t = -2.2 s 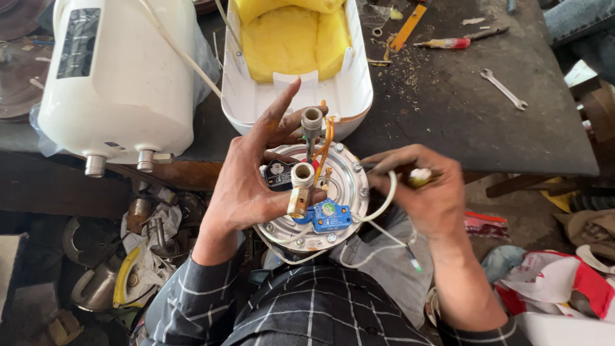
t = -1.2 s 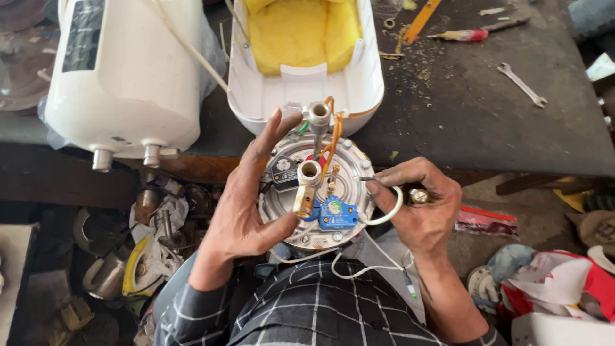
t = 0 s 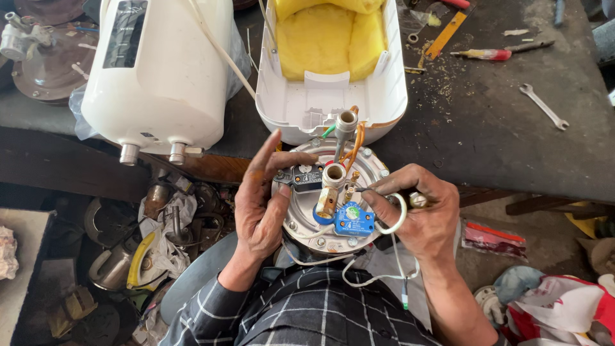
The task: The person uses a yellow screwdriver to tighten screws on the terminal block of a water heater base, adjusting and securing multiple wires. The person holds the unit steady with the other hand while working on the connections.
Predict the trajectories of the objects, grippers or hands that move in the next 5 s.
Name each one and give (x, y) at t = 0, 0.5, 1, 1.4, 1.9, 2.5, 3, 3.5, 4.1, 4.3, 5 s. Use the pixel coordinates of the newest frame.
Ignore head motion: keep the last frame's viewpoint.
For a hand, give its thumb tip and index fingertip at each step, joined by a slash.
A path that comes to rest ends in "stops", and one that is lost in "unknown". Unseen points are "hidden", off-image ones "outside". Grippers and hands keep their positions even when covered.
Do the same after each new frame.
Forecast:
metal water heater tank with pipes and blue thermostat: (332, 197) (338, 200) (340, 196) (339, 195) (344, 189) (346, 193) (347, 192) (336, 201) (324, 213) (327, 213) (349, 198)
yellow screwdriver: (418, 201) (422, 200) (428, 203) (435, 218) (475, 212) (471, 236) (530, 245) (456, 302) (331, 321) (378, 332) (432, 290)
white wires with terminals: (400, 217) (402, 216) (406, 216) (405, 213) (393, 242) (410, 253) (454, 257) (401, 259) (384, 241) (391, 241) (407, 237)
left hand: (287, 185)/(275, 134) (342, 239)/(341, 128) (335, 230)/(340, 134) (328, 224)/(339, 137) (322, 209)/(334, 131) (325, 204)/(337, 127) (306, 204)/(339, 132) (287, 215)/(336, 135) (269, 212)/(333, 140) (278, 211)/(338, 135) (311, 213)/(342, 133)
right hand: (366, 196)/(380, 191) (368, 196)/(382, 194) (381, 199)/(386, 191) (397, 199)/(390, 180) (445, 207)/(435, 198) (439, 244)/(430, 229) (499, 257)/(489, 231) (412, 282)/(412, 269) (322, 302)/(297, 282) (340, 300)/(331, 284) (411, 282)/(406, 261)

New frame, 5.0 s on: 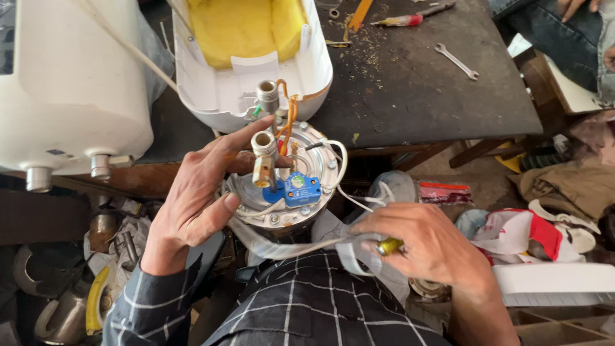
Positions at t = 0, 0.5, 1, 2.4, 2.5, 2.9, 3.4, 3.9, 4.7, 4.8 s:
yellow screwdriver: (387, 247) (373, 170) (358, 160) (371, 159) (373, 156) (370, 143) (332, 153) (320, 150) (319, 156) (319, 156)
white wires with terminals: (357, 204) (346, 178) (344, 182) (344, 181) (345, 181) (343, 179) (338, 189) stops
left hand: (244, 196)/(266, 112) (248, 200)/(260, 138) (248, 206)/(256, 123) (251, 210)/(267, 158) (255, 208)/(274, 164) (257, 202)/(272, 148) (251, 206)/(257, 119) (245, 204)/(241, 110) (244, 210)/(242, 114) (242, 212)/(242, 116)
right hand: (368, 245)/(361, 227) (337, 160)/(338, 140) (318, 164)/(327, 154) (336, 171)/(325, 145) (336, 170)/(326, 144) (335, 158)/(320, 142) (312, 171)/(298, 150) (296, 173)/(295, 153) (300, 177)/(282, 157) (303, 178)/(283, 159)

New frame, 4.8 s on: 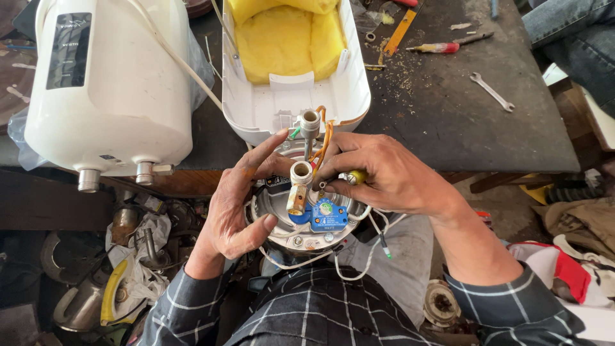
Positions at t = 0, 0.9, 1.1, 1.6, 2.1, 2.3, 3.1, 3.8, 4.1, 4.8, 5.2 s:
yellow screwdriver: (356, 177) (443, 110) stops
right hand: (332, 194)/(315, 174) (353, 162)/(352, 147) (323, 197)/(314, 174) (326, 192)/(312, 175) (326, 190)/(311, 171) (325, 193)/(309, 168) (320, 189)/(315, 163) (323, 191)/(322, 172) (333, 197)/(317, 184) (331, 195)/(315, 183) (327, 193)/(315, 177)

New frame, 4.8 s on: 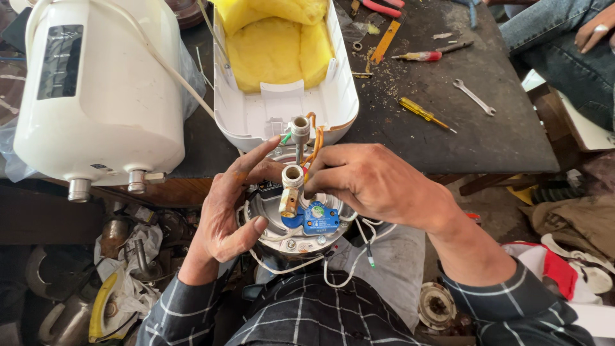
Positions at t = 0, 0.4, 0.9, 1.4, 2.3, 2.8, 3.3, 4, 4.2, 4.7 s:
white wires with terminals: (357, 218) (358, 217) (362, 208) (364, 211) (361, 220) (356, 221) (360, 225) (387, 203) (379, 212) (389, 188)
left hand: (267, 225)/(275, 135) (266, 223)/(273, 137) (268, 224)/(274, 135) (286, 223)/(289, 130) (312, 205)/(305, 110) (307, 202)/(301, 110) (316, 207)/(312, 116) (312, 229)/(341, 131) (386, 230)/(380, 144) (383, 243)/(395, 184)
right hand: (321, 199)/(305, 187) (317, 196)/(305, 181) (333, 156)/(334, 140) (329, 181)/(326, 166) (335, 186)/(325, 169) (333, 190)/(323, 178) (342, 198)/(330, 181) (389, 172)/(398, 158) (395, 201)/(407, 189) (384, 230)/(401, 216)

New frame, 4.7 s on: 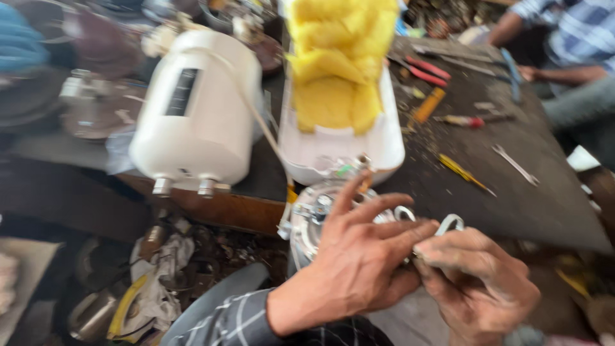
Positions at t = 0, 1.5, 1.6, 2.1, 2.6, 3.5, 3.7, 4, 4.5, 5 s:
metal water heater tank with pipes and blue thermostat: (336, 226) (336, 226) (336, 226) (336, 226) (336, 226) (353, 228) stops
white wires with terminals: (428, 227) (419, 269) (419, 268) (420, 269) (421, 263) (405, 258) stops
left hand: (417, 273)/(433, 223) (393, 244)/(405, 221) (393, 247)/(403, 221) (396, 244)/(406, 217) (391, 244)/(398, 223) (360, 215)/(382, 176) (363, 220)/(383, 176) (361, 228)/(380, 176) (357, 240)/(377, 176) (344, 238)/(367, 169)
right hand: (419, 262)/(436, 251) (395, 253)/(415, 241) (394, 252)/(415, 237) (402, 243)/(415, 236) (395, 245)/(409, 236) (388, 222)/(387, 211) (382, 221)/(382, 210) (380, 223)/(375, 210) (373, 230)/(372, 216) (377, 231)/(370, 216)

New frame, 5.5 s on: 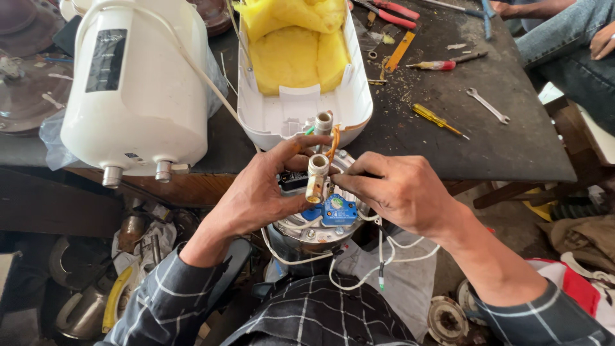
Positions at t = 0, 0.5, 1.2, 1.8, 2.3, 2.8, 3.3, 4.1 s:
right hand: (350, 198)/(338, 180) (354, 197)/(336, 180) (340, 191)/(339, 175) (339, 187)/(337, 169) (342, 191)/(331, 172) (338, 192)/(335, 171) (331, 191)/(338, 170) (340, 190)/(337, 174)

